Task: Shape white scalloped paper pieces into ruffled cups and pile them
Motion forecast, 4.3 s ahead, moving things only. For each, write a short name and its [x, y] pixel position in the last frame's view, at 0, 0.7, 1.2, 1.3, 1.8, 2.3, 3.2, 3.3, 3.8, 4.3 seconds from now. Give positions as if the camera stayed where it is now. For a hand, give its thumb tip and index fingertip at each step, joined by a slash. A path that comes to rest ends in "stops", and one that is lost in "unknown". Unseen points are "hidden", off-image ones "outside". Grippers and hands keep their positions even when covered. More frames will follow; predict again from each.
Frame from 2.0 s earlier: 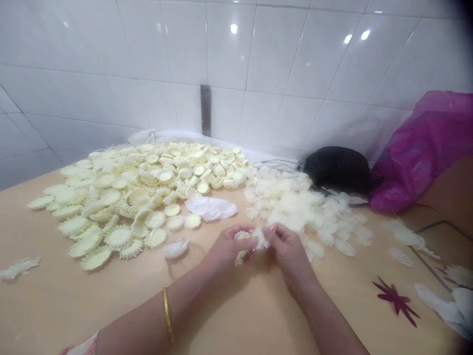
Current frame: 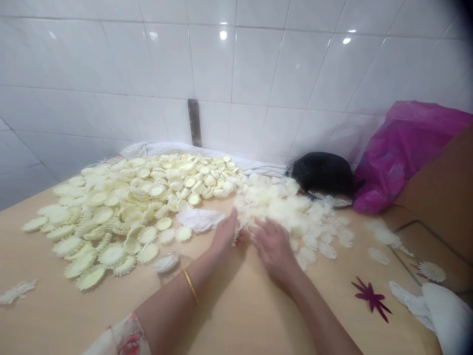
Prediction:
stack of white scalloped paper pieces: [237, 233] [250, 236] [232, 250] [232, 251] [236, 244] [231, 246] [231, 251] [232, 251] [233, 248] [240, 249]
left hand: [241, 209]/[243, 225] [255, 217]/[254, 223] [239, 242]/[239, 239] [240, 241]/[239, 240] [242, 235]/[235, 249] [234, 227]/[237, 240] [241, 241]/[241, 245] [244, 244]/[242, 247] [250, 253]/[241, 256] [245, 243]/[245, 250]
right hand: [257, 238]/[249, 230] [274, 225]/[267, 220] [269, 236]/[263, 228] [272, 232]/[268, 223] [258, 234]/[250, 238] [247, 240]/[246, 246] [258, 240]/[255, 237] [253, 243]/[250, 242] [245, 248]/[246, 251] [254, 242]/[259, 245]

